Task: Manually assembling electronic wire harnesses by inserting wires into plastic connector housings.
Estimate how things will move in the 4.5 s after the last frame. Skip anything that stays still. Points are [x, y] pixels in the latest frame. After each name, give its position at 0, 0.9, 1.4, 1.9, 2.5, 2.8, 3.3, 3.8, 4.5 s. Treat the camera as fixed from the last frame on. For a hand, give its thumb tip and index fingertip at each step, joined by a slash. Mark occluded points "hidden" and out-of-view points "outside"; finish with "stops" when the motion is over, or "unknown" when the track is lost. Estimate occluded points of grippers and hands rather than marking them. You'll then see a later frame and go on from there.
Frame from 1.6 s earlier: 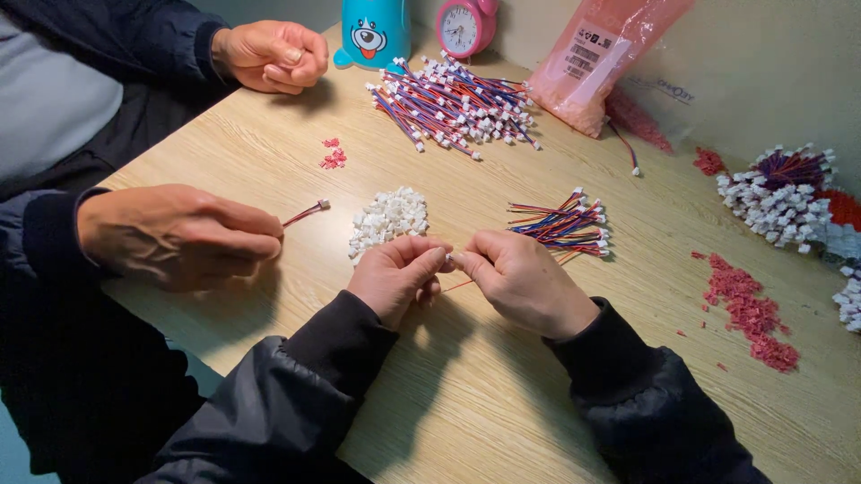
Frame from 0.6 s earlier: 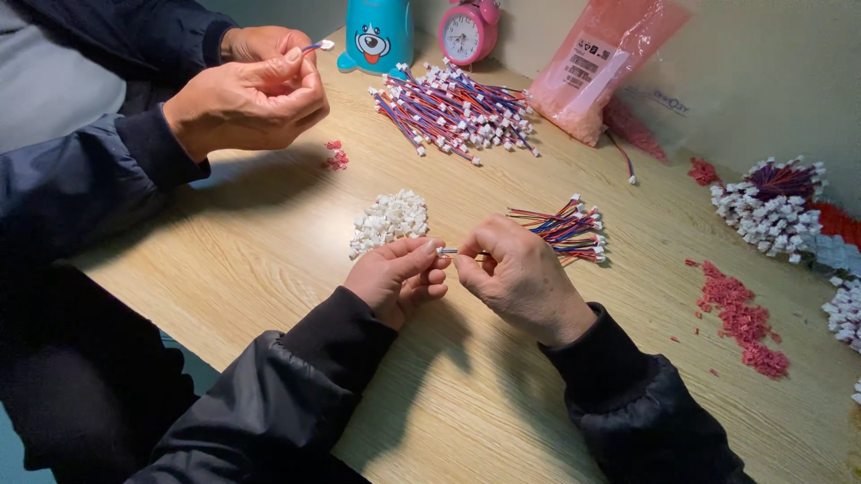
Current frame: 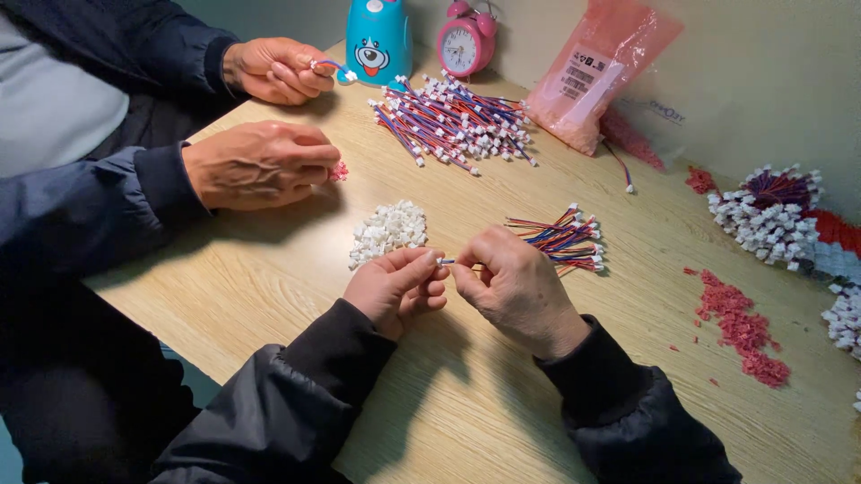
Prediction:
red, blue and black wire harness: [453, 262] [303, 252] [294, 241] [260, 219] [299, 223] [282, 237] stops
red, blue and black wire harness: hidden hidden hidden [565, 265] [634, 236] [627, 247] [532, 292] [508, 292] [471, 294]
left hand: [434, 255]/[438, 256] [254, 247]/[257, 241] [246, 252]/[245, 244] [225, 232]/[225, 228] [297, 244]/[295, 240] [351, 248]/[354, 243] [525, 302]/[532, 297] [459, 294]/[460, 294] [457, 298]/[454, 292]
right hand: [456, 267]/[462, 271] [612, 243]/[607, 236] [592, 271]/[594, 264] [601, 272]/[600, 259] [643, 242]/[634, 235] [634, 247]/[638, 229] [533, 295]/[538, 251] [556, 271]/[557, 253] [484, 297]/[484, 304]

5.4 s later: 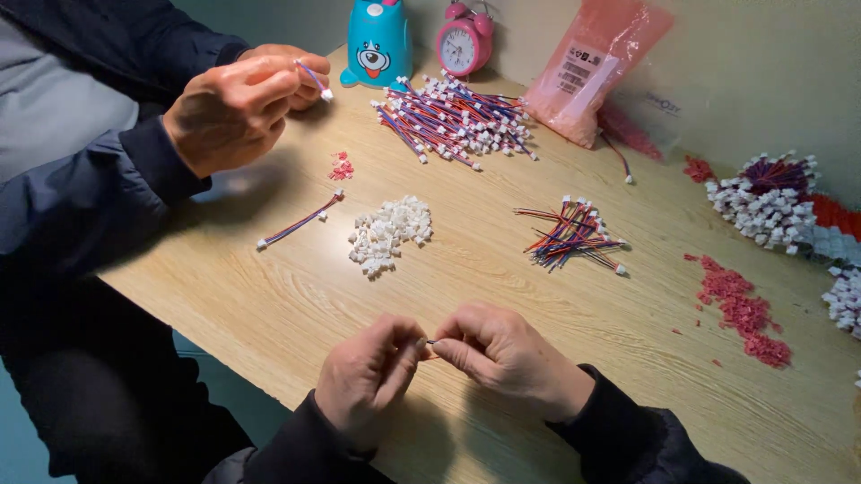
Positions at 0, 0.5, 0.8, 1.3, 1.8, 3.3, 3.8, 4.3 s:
red, blue and black wire harness: [430, 344] [445, 334] [445, 335] [444, 336] [471, 288] stops
small white connector housing: hidden hidden hidden hidden [426, 245] [459, 271] stops
left hand: [417, 345]/[423, 349] [363, 283]/[357, 273] [369, 272]/[367, 275] [383, 271]/[377, 281] [420, 245]/[429, 241] [453, 268]/[460, 261] stops
right hand: [434, 348]/[440, 351] [449, 328]/[453, 340] [448, 330]/[454, 343] [447, 333]/[455, 343] [474, 284]/[478, 298] [476, 278]/[479, 284] [477, 278]/[490, 287] [475, 279]/[488, 288]

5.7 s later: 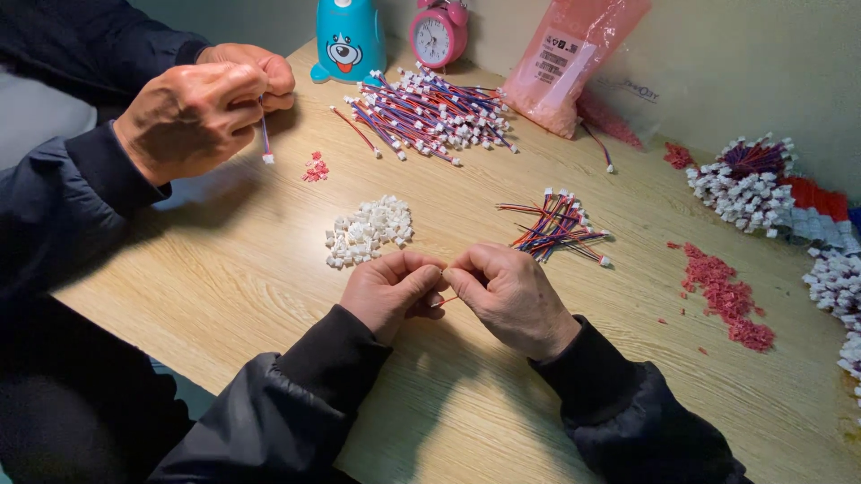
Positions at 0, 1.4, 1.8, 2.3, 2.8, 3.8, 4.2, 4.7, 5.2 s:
red, blue and black wire harness: [447, 282] [441, 266] [445, 268] [355, 220] [261, 257] [260, 288] [260, 288] [260, 288] hidden
red, blue and black wire harness: hidden hidden hidden hidden [586, 240] [539, 268] [524, 265] [467, 282] [457, 273]
small white connector housing: hidden [428, 265] [433, 266] [290, 229] [269, 249] [209, 304] [209, 304] hidden hidden
left hand: [438, 271]/[440, 265] [426, 258]/[434, 265] [429, 261]/[437, 267] [277, 233]/[286, 227] [220, 269]/[205, 243] [523, 287]/[531, 277] [467, 283]/[467, 280] [459, 286]/[463, 284] [444, 274]/[444, 268]
right hand: [449, 273]/[452, 281] [449, 267]/[459, 275] [446, 268]/[457, 276] [552, 221]/[557, 213] [615, 243]/[622, 251] [552, 274]/[547, 258] [588, 246]/[587, 237] [471, 282]/[477, 287] [470, 278]/[477, 284]

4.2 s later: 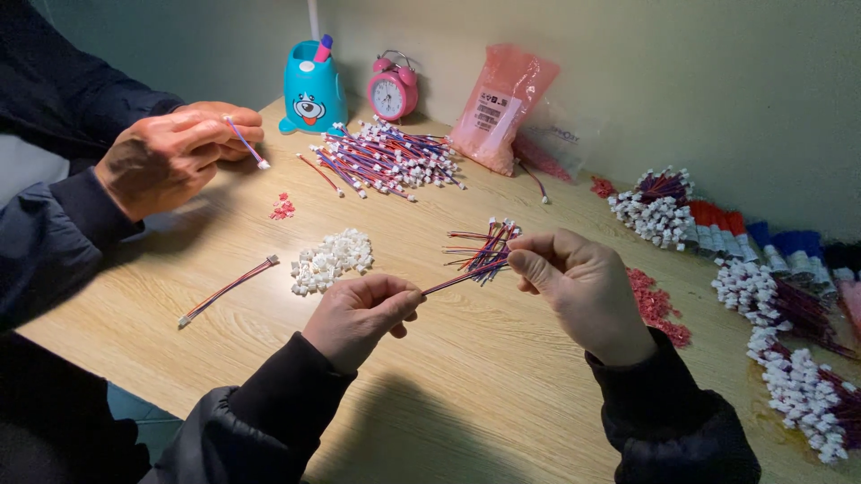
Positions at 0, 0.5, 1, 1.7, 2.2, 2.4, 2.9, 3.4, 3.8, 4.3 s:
red, blue and black wire harness: [464, 277] [417, 295] [409, 290] [398, 288] [364, 349] [365, 360] [375, 353] [387, 309] [394, 296] [396, 300]
small white connector housing: hidden hidden hidden hidden hidden hidden hidden [335, 268] [380, 290] [384, 294]
left hand: [418, 297]/[419, 296] [411, 300]/[414, 299] [399, 291]/[399, 287] [385, 288]/[389, 292] [355, 347]/[357, 353] [336, 350]/[342, 346] [316, 295]/[296, 283] [332, 270]/[338, 265] [377, 279]/[386, 282] [377, 279]/[386, 283]
right hand: [511, 257]/[512, 250] [418, 293]/[424, 298] [419, 291]/[426, 296] [403, 291]/[405, 298] [372, 349]/[376, 357] [366, 353]/[374, 363] [378, 346]/[388, 357] [394, 306]/[389, 311] [396, 295]/[396, 295] [399, 298]/[401, 303]

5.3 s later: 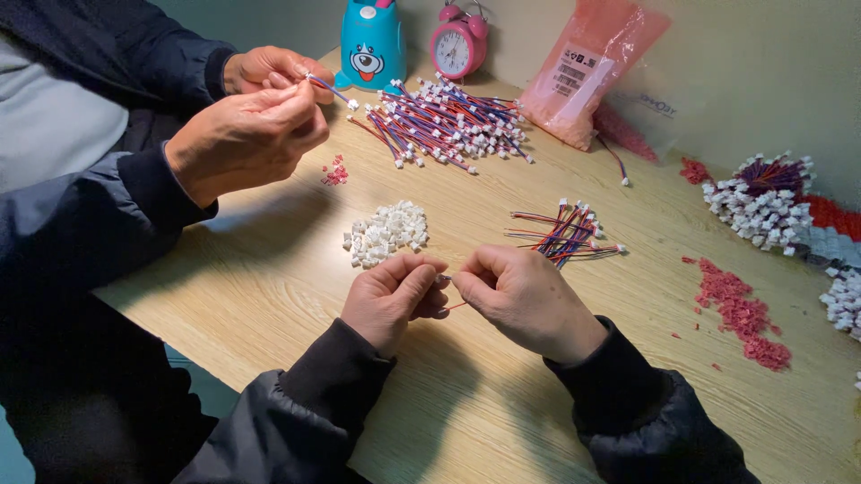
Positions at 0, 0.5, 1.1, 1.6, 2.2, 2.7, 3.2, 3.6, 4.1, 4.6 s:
small white connector housing: [441, 278] hidden hidden [433, 275] [439, 278] [436, 278] [432, 277] stops
left hand: [432, 269]/[440, 265] [426, 267]/[433, 263] [437, 270]/[440, 270] [428, 262]/[432, 263] [435, 267]/[437, 269] [433, 264]/[436, 268] [436, 271]/[438, 270] [432, 271]/[435, 268] [422, 261]/[423, 254] [425, 267]/[425, 257]

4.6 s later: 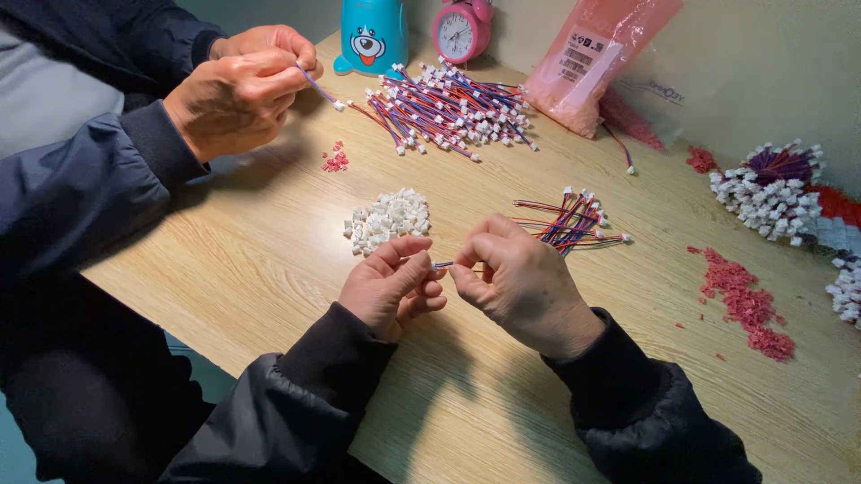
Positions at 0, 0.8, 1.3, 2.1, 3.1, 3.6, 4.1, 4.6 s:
red, blue and black wire harness: [447, 265] [286, 190] [301, 223] [291, 241] [291, 241] hidden hidden hidden
red, blue and black wire harness: hidden hidden [593, 245] [602, 243] [498, 265] [489, 266] [486, 260] [479, 263]
small white connector housing: [429, 266] [231, 215] [235, 236] [247, 288] hidden hidden hidden hidden
left hand: [427, 256]/[427, 246] [218, 203]/[220, 201] [270, 240]/[260, 221] [595, 279]/[593, 232] [477, 267]/[462, 227] [476, 265]/[475, 258] [474, 263]/[474, 258] [465, 267]/[468, 266]
right hand: [453, 270]/[463, 273] [611, 214]/[610, 212] [634, 246]/[631, 244] [623, 256]/[616, 241] [521, 270]/[515, 274] [508, 272]/[505, 276] [501, 266]/[502, 269] [497, 274]/[494, 275]

